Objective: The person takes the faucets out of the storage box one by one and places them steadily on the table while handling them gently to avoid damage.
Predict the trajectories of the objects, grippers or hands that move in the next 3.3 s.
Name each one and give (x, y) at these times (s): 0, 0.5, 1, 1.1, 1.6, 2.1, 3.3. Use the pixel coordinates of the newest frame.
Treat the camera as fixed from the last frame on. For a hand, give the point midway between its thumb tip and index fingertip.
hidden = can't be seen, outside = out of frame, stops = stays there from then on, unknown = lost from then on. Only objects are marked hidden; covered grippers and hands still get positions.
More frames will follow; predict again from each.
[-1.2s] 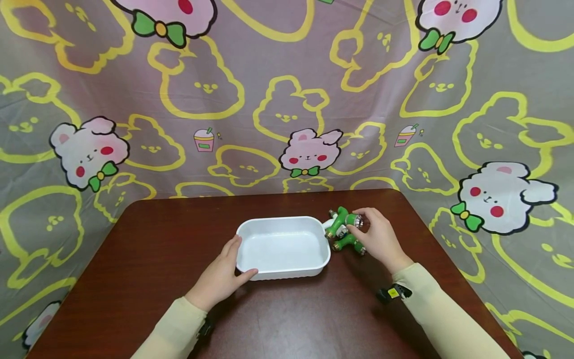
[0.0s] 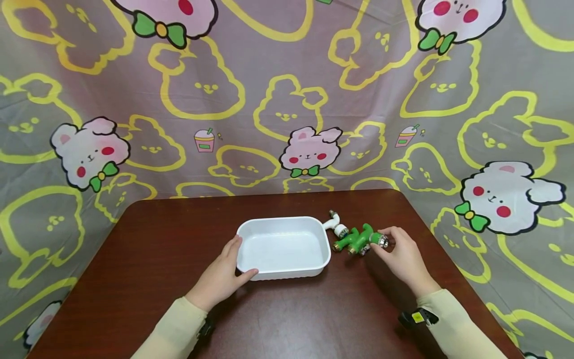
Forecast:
green faucet with brass spout: (370, 237) (375, 242) (375, 247) (375, 247) (375, 253) (374, 257) (371, 260)
right hand: (376, 241) (382, 246) (383, 251) (383, 252) (383, 258) (382, 262) (381, 266)

